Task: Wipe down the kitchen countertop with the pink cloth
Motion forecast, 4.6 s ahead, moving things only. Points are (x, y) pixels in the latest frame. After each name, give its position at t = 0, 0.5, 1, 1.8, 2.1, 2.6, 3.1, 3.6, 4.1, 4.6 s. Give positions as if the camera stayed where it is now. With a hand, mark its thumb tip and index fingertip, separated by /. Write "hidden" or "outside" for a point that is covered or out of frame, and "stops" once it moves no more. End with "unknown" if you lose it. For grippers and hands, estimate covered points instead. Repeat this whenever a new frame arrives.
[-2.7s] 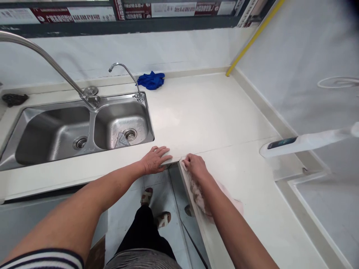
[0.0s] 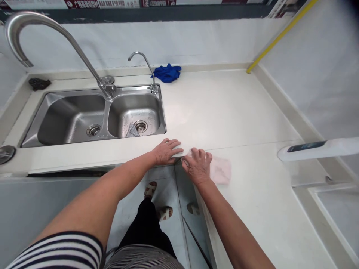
pink cloth: (216, 169) (214, 199) (232, 254) (216, 152) (276, 191) (259, 191) (221, 214) (256, 171) outside (234, 207)
left hand: (174, 159)/(181, 151) (174, 157)/(181, 149) (173, 157)/(181, 149) (173, 154)/(180, 147) (173, 153)/(180, 147) (173, 151)/(180, 146) (175, 150)/(180, 145) (174, 148)/(179, 143) (176, 148)/(180, 142) (178, 149)/(181, 141)
right hand: (184, 162)/(184, 160) (191, 210)/(187, 204) (215, 258)/(206, 245) (218, 143)/(220, 141) (278, 189)/(287, 188) (241, 176)/(250, 170) (207, 222)/(210, 209) (250, 173)/(256, 166) outside (218, 207)/(228, 202)

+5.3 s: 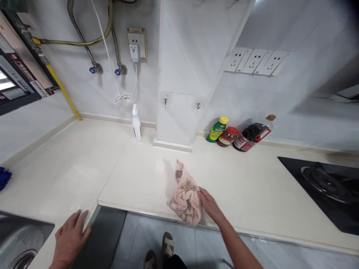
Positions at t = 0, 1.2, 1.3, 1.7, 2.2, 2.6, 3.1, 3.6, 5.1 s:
pink cloth: (186, 198) (204, 198) (193, 198) (116, 186) (124, 193) (159, 201) (108, 194) (113, 190) (110, 193)
left hand: (86, 223)/(85, 213) (215, 215)/(212, 195) (200, 212)/(198, 197) (118, 189)/(115, 183) (133, 201)/(127, 194) (160, 228)/(165, 212) (102, 207)/(107, 200) (112, 211)/(119, 192) (106, 203)/(112, 197)
right hand: (201, 192)/(198, 190) (235, 204)/(237, 199) (234, 205)/(236, 199) (234, 206)/(236, 199) (233, 206)/(235, 200) (235, 208)/(236, 200) (235, 209)/(235, 200) (233, 206)/(235, 200) (233, 206)/(235, 201)

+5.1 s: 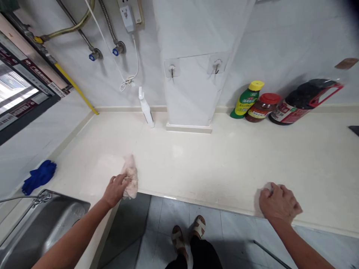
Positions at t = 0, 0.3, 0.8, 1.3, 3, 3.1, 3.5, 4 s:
pink cloth: (130, 178) (128, 174) (174, 180) (280, 192) hidden hidden outside outside
left hand: (128, 186)/(132, 181) (129, 189)/(132, 179) (178, 192)/(182, 189) (307, 219)/(305, 210) unknown
right hand: (269, 191)/(272, 184) (269, 189)/(271, 184) (270, 188)/(266, 185) outside/(352, 205) unknown

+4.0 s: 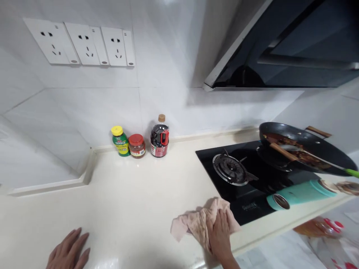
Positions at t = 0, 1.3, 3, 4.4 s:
pink cloth: (203, 223) (197, 227) (197, 188) (105, 218)
left hand: (85, 254)/(87, 236) (85, 253)/(87, 235) (85, 255)/(87, 237) (81, 257)/(81, 243)
right hand: (209, 221)/(212, 207) (202, 225)/(199, 205) (192, 184)/(198, 174) (92, 230)/(83, 214)

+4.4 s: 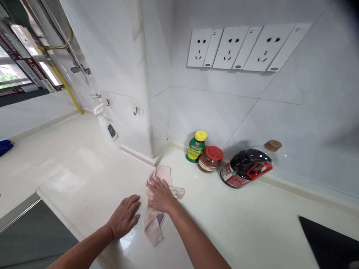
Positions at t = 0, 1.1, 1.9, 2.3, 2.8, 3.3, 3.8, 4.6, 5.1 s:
pink cloth: (160, 200) (155, 245) outside (202, 262) outside outside (138, 256) (147, 251) (170, 192)
left hand: (138, 215)/(141, 204) (139, 214)/(142, 204) (141, 212)/(143, 203) (141, 212)/(143, 202) (118, 205)/(124, 196) (94, 201)/(99, 192) (71, 189)/(78, 182) (59, 180)/(67, 172) (63, 182)/(69, 172)
right hand: (150, 202)/(148, 184) outside/(138, 232) outside (187, 258)/(200, 241) outside/(210, 268) outside (128, 243)/(150, 241) (140, 245)/(163, 245) (164, 187)/(175, 181)

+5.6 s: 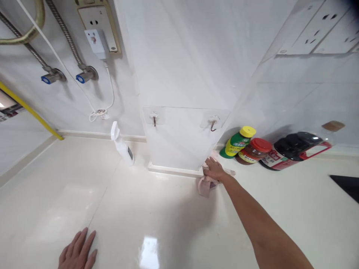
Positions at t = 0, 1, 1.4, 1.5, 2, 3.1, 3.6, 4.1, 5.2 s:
pink cloth: (211, 176) (136, 208) (213, 214) (235, 223) (181, 200) outside (129, 253) (275, 255) outside
right hand: (206, 172)/(203, 160) (125, 220)/(126, 197) (207, 219)/(217, 201) (223, 228)/(235, 213) (167, 209)/(176, 190) outside/(201, 262) outside/(120, 244) (258, 257)/(277, 242) outside

